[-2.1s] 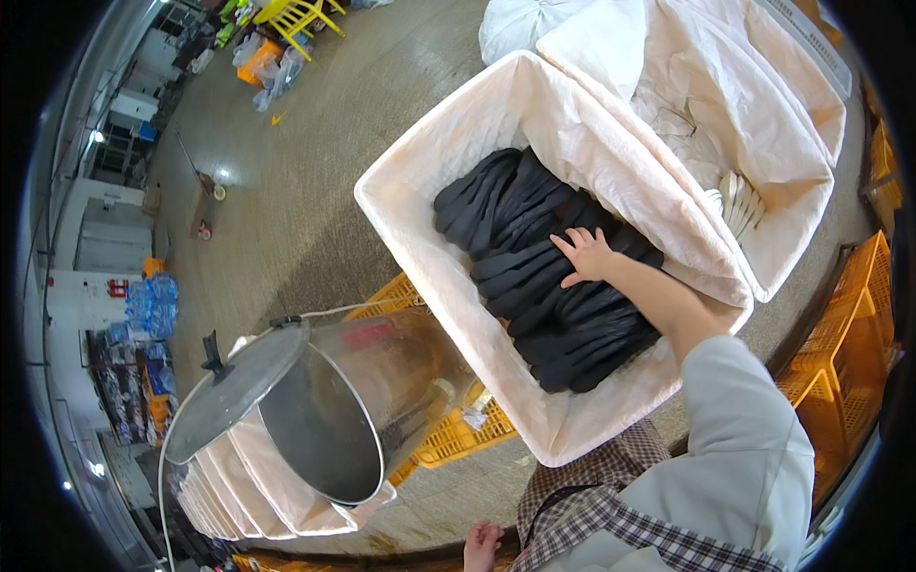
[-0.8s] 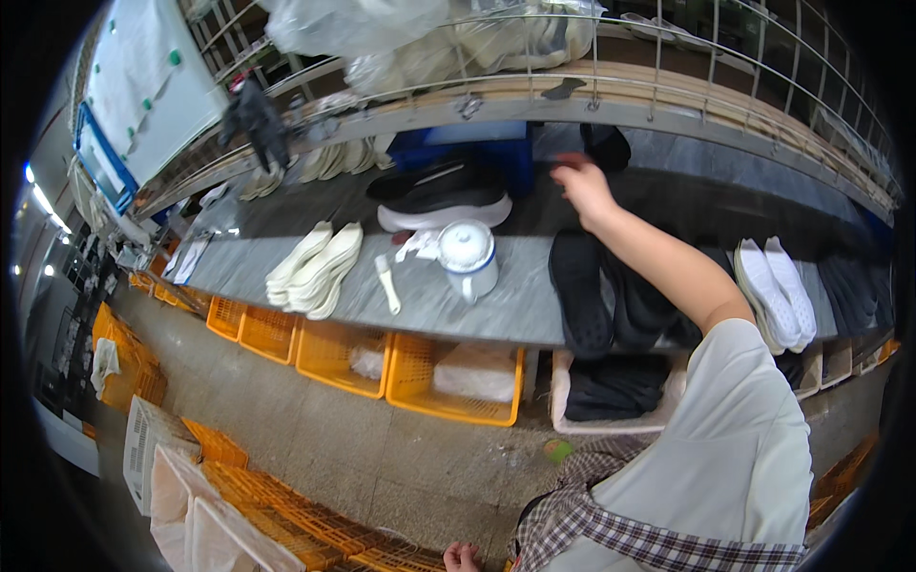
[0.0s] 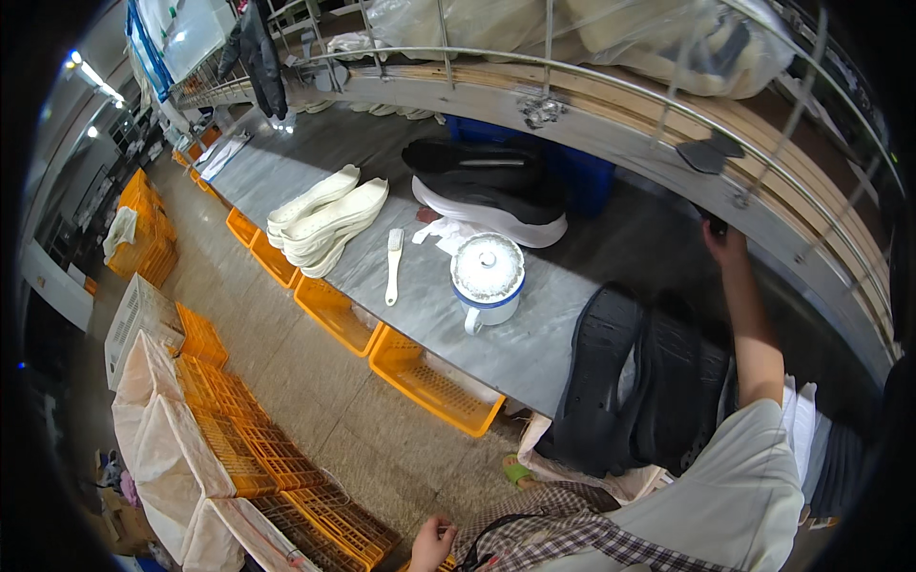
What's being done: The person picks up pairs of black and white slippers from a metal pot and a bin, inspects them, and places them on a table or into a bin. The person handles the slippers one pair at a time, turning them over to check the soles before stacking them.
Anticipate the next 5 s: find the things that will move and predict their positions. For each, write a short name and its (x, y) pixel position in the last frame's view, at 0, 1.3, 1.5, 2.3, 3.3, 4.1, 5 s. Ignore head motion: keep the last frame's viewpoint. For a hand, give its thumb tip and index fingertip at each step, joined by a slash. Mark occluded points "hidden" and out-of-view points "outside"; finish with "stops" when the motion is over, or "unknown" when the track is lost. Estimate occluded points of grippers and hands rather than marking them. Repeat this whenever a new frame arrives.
stack of black slipper soles: (714, 223) (295, 518) (291, 531) (323, 518) outside outside outside
stack of black slipper soles: (676, 379) (676, 379) (676, 379) (676, 376) (406, 560) hidden outside
left hand: (454, 527)/(446, 522) (326, 549)/(348, 533) (320, 563)/(349, 544) (342, 560)/(354, 539) outside/(347, 571) unknown
right hand: (729, 210)/(716, 206) (716, 382)/(718, 375) (702, 377)/(688, 391) (700, 398)/(684, 395) (459, 543)/(413, 530) (354, 510)/(359, 514) (434, 571)/(435, 569)

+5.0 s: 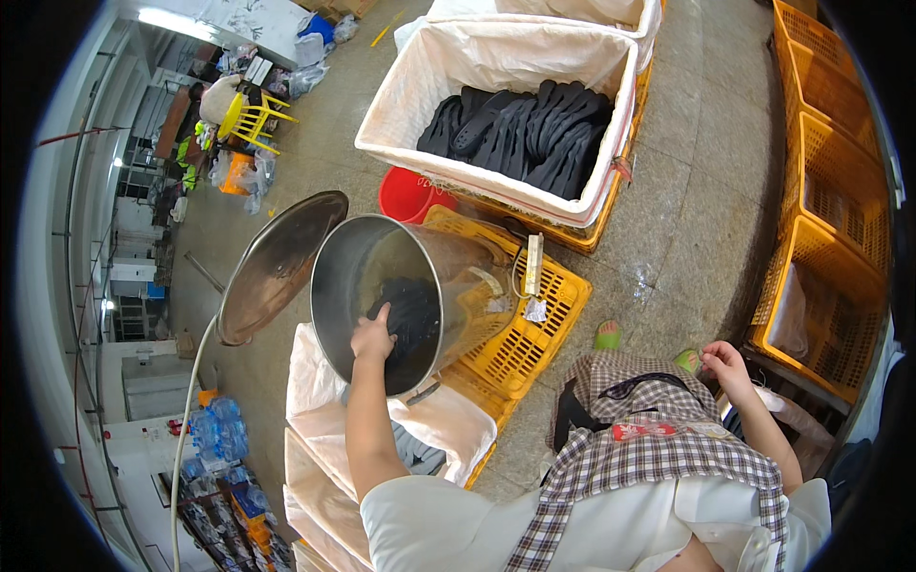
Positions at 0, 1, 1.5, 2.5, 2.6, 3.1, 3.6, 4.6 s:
stack of black slipper soles: (406, 320) (390, 325) (364, 335) (366, 299) (377, 270) (406, 147) (493, 115) hidden
stack of black slipper soles: (411, 303) (399, 304) (382, 317) (388, 269) (400, 238) (428, 124) (502, 101) hidden
left hand: (395, 340)/(384, 304) (376, 359)/(359, 329) (365, 402)/(332, 372) (418, 316)/(420, 339) (455, 280)/(434, 308) (436, 147)/(442, 170) (475, 133)/(470, 115) (487, 137)/(462, 130)
right hand: (707, 356)/(705, 354) (664, 243)/(663, 239) (578, 83)/(575, 83) (525, 113)/(519, 117) (530, 116)/(529, 122) (536, 127)/(524, 118) (535, 127)/(526, 122) (668, 161)/(664, 160)

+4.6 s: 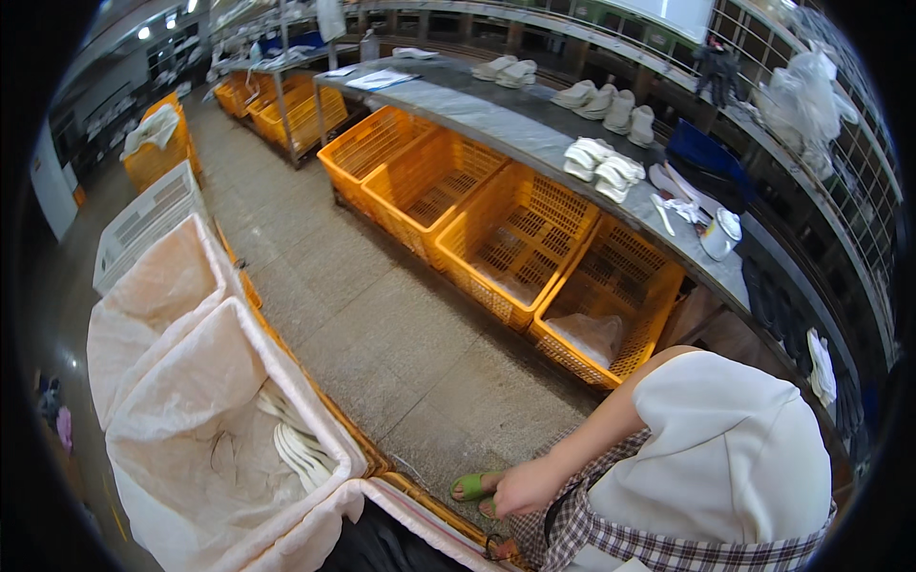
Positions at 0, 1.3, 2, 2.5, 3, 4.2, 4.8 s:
stack of white slipper soles: (620, 112) (620, 112) (631, 127) (558, 74) (380, 112) (405, 148) (389, 120)
left hand: outside (450, 301)/(432, 272) (449, 310)/(429, 288) (417, 252)/(401, 236) (371, 160)/(369, 172) (366, 175)/(396, 179) (374, 149)/(391, 149)
right hand: (517, 518)/(508, 517) (629, 151)/(632, 151) (650, 163)/(649, 160) (629, 125)/(615, 129) (442, 193)/(443, 147) (429, 147)/(426, 165) (440, 160)/(432, 146)

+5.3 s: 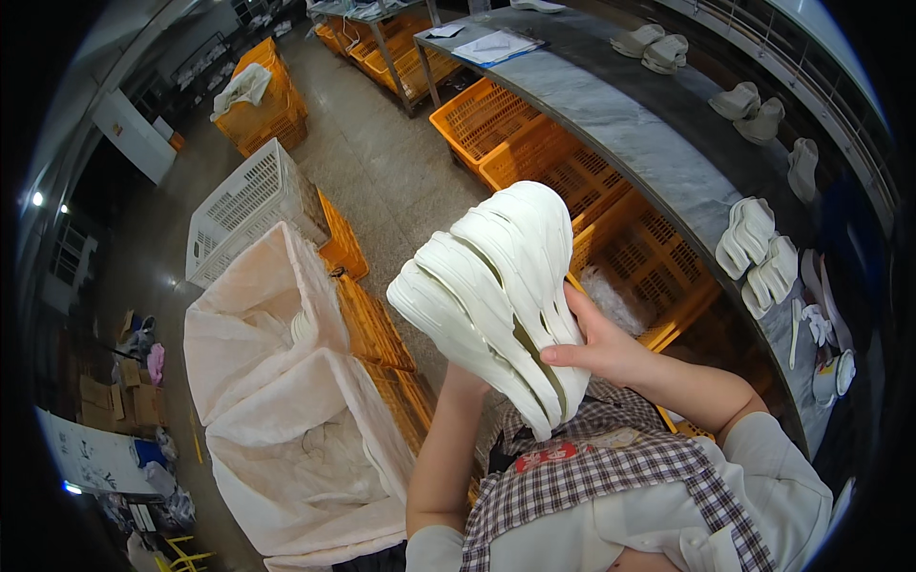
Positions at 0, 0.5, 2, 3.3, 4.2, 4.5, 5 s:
stack of white slipper soles: (501, 297) (506, 296) (526, 304) (549, 320) (558, 317) (556, 312) (559, 322)
left hand: (471, 307)/(495, 274) (499, 310)/(503, 272) (509, 316)/(490, 279) (516, 338)/(510, 295) (509, 317)/(524, 299) (504, 320)/(530, 295) (534, 311)/(537, 290)
right hand: (542, 351)/(541, 280) (547, 344)/(543, 278) (559, 333)/(561, 265) (612, 340)/(596, 310) (615, 321)/(581, 283) (629, 312)/(573, 295) (605, 335)/(566, 296)

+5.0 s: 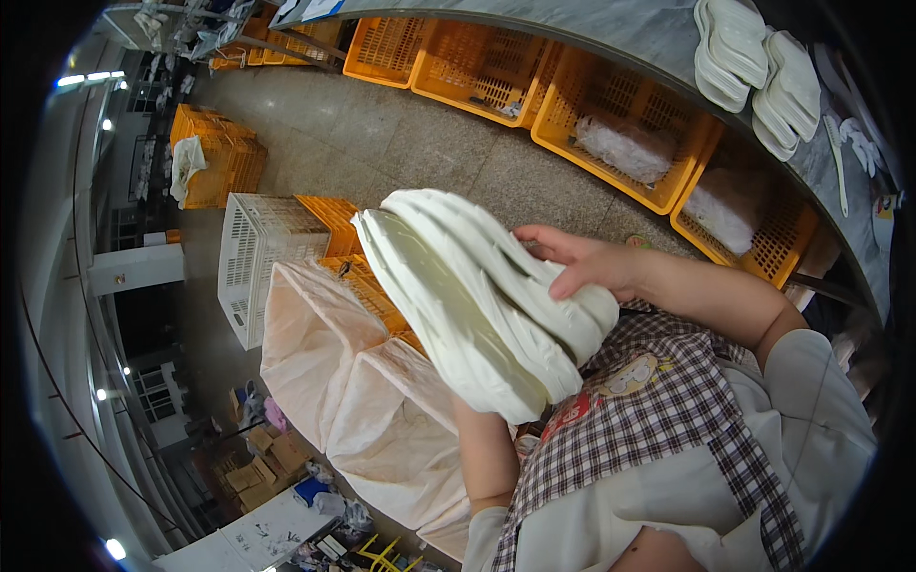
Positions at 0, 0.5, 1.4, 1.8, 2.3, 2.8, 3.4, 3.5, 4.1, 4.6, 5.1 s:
stack of white slipper soles: (484, 303) (481, 303) (508, 297) (554, 363) (410, 471) (448, 392) hidden hidden hidden hidden hidden
left hand: (460, 293)/(468, 251) (424, 336)/(444, 273) (458, 303)/(442, 278) (505, 415)/(498, 353) (430, 496)/(406, 493) (462, 392)/(444, 404) (433, 364)/(409, 366) (406, 361)/(380, 366) (422, 277)/(378, 285) (441, 251)/(398, 251) (508, 118)/(475, 83)
right hand: (549, 295)/(505, 240) (567, 266)/(512, 241) (555, 268)/(511, 239) (538, 330)/(532, 356) (489, 305)/(491, 304) (589, 332)/(594, 327) (535, 265)/(524, 243) (587, 113)/(580, 95) outside outside (676, 32)/(653, 16)

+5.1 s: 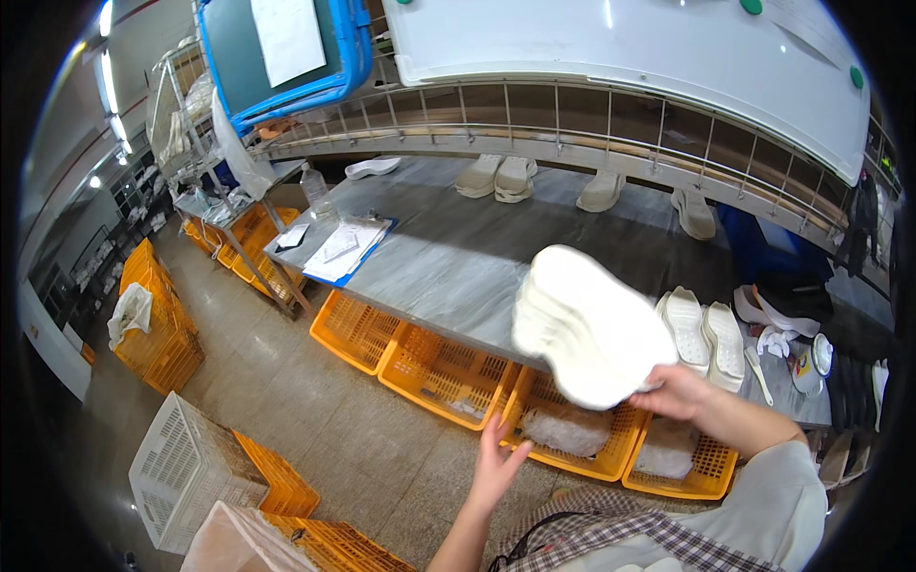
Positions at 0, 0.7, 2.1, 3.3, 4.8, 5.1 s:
stack of white slipper soles: (590, 326) (358, 532) (400, 522) (443, 526) (446, 534) (437, 550)
left hand: (528, 445)/(497, 413) (381, 545)/(369, 495) (383, 520)/(398, 481) (410, 528)/(425, 497) (406, 558)/(415, 524) (387, 550)/(409, 523)
right hand: (645, 379)/(628, 362) (471, 570)/(428, 511) (460, 565)/(456, 479) (467, 520)/(457, 475) (523, 483)/(490, 499) (491, 552)/(460, 517)

